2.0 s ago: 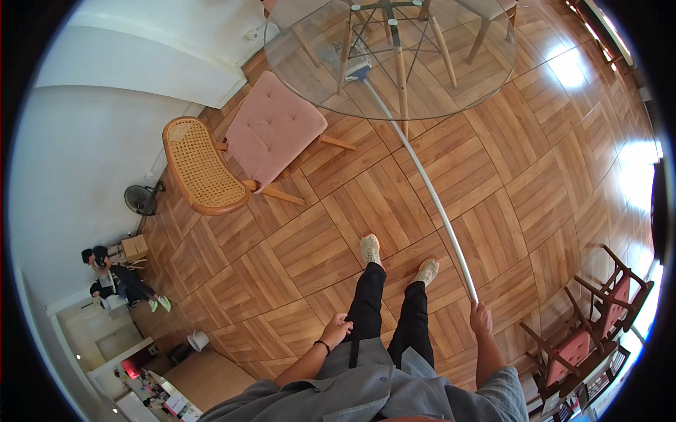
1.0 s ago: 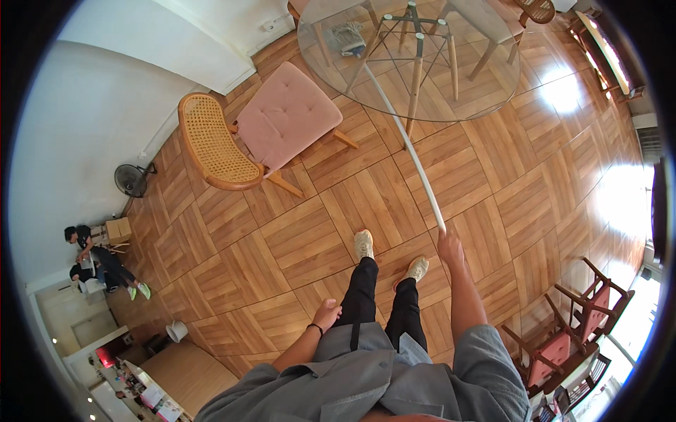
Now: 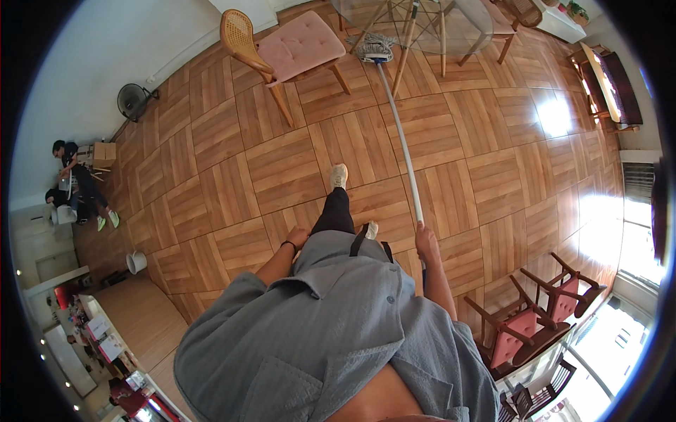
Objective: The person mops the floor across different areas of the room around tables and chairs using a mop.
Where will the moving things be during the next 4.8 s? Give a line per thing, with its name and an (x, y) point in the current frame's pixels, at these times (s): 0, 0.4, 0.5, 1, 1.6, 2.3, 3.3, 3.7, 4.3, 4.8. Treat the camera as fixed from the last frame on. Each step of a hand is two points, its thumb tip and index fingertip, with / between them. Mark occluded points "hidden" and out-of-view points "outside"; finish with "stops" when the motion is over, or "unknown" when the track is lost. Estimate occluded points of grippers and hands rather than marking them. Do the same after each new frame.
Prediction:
string mop with white handle: (401, 135) (396, 180) (396, 202) (385, 178) (370, 192) (393, 295) (323, 152) (333, 195) (361, 252) (320, 149)
left hand: (307, 231)/(305, 234) (307, 234)/(305, 239) (308, 229)/(305, 233) (288, 241)/(287, 241) (273, 269)/(275, 273) (293, 298)/(292, 300) (270, 268)/(271, 271) (272, 287)/(275, 290) (281, 291)/(282, 292) (259, 248)/(261, 250)
right hand: (421, 220)/(419, 234) (411, 290)/(409, 296) (412, 320)/(409, 327) (402, 288)/(402, 301) (386, 270)/(381, 286) (410, 400)/(413, 404) (358, 213)/(367, 219) (363, 274)/(368, 278) (391, 375)/(393, 381) (360, 247)/(370, 259)

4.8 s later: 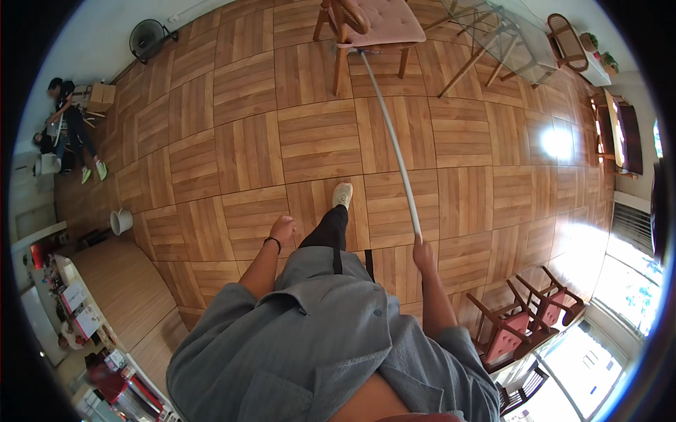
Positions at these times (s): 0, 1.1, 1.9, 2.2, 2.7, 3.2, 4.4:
string mop with white handle: (389, 124) (370, 241) (366, 148) (354, 119) (341, 180) (332, 267) (297, 199)
left hand: (295, 220)/(295, 222) (275, 268)/(273, 269) (249, 238)/(252, 242) (235, 202)/(235, 208) (245, 214)/(245, 214) (226, 255)/(225, 256) (309, 246)/(307, 244)
right hand: (417, 233)/(418, 246) (370, 359)/(370, 362) (366, 254)/(366, 266) (345, 196)/(343, 217) (327, 288)/(329, 296) (321, 384)/(324, 390) (308, 403)/(317, 409)

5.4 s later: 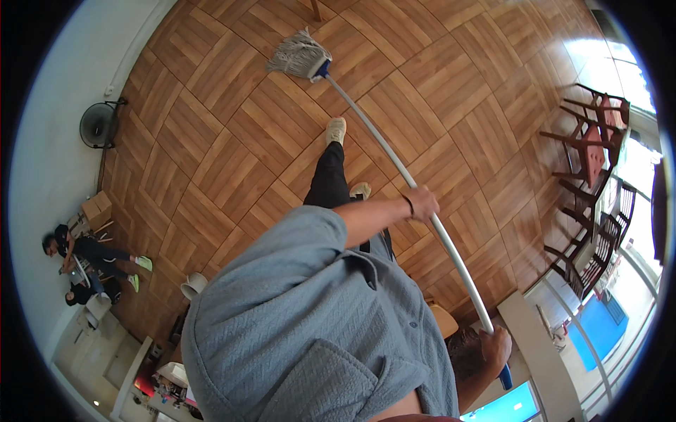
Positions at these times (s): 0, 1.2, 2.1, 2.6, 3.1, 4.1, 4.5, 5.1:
string mop with white handle: (387, 148) (298, 59) (304, 148) (247, 79) (198, 43) (212, 96) (202, 14) outside
left hand: (424, 214)/(424, 212) (318, 102)/(319, 101) (339, 214)/(338, 212) (280, 120)/(282, 118) (228, 69)/(229, 61) (181, 143)/(188, 135) (156, 104)/(159, 99) (146, 106)/(149, 105)
right hand: (481, 330)/(489, 330) (372, 192)/(385, 204) (366, 323)/(377, 329) (293, 207)/(315, 222) (219, 120)/(240, 131) (187, 255)/(193, 271) (169, 110)/(174, 132) (192, 23)/(186, 39)

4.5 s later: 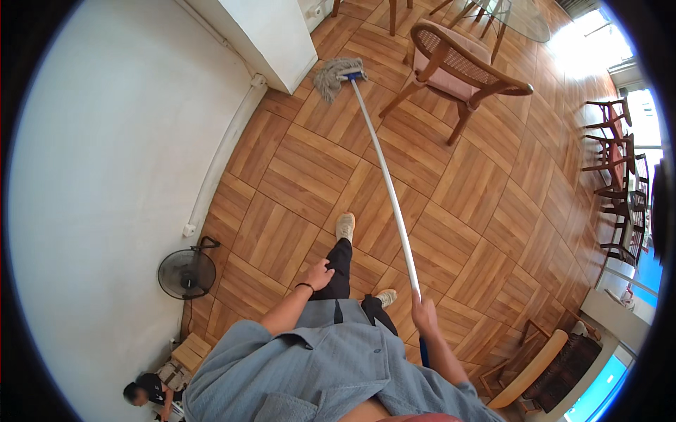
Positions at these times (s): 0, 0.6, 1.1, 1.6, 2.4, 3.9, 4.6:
string mop with white handle: (382, 160) (369, 110) (378, 223) (374, 193) (354, 113) (343, 110) (306, 125)
left hand: (335, 271)/(329, 262) (312, 272)/(306, 267) (304, 284)/(300, 281) (284, 280)/(282, 283) (271, 259)/(272, 262) (296, 216)/(301, 221) (292, 281)/(282, 269)
right hand: (414, 289)/(415, 306) (391, 178)/(391, 201) (399, 363)/(398, 371) (392, 332)/(391, 347) (371, 197)/(369, 217) (358, 199)/(354, 219) (302, 179)/(315, 178)

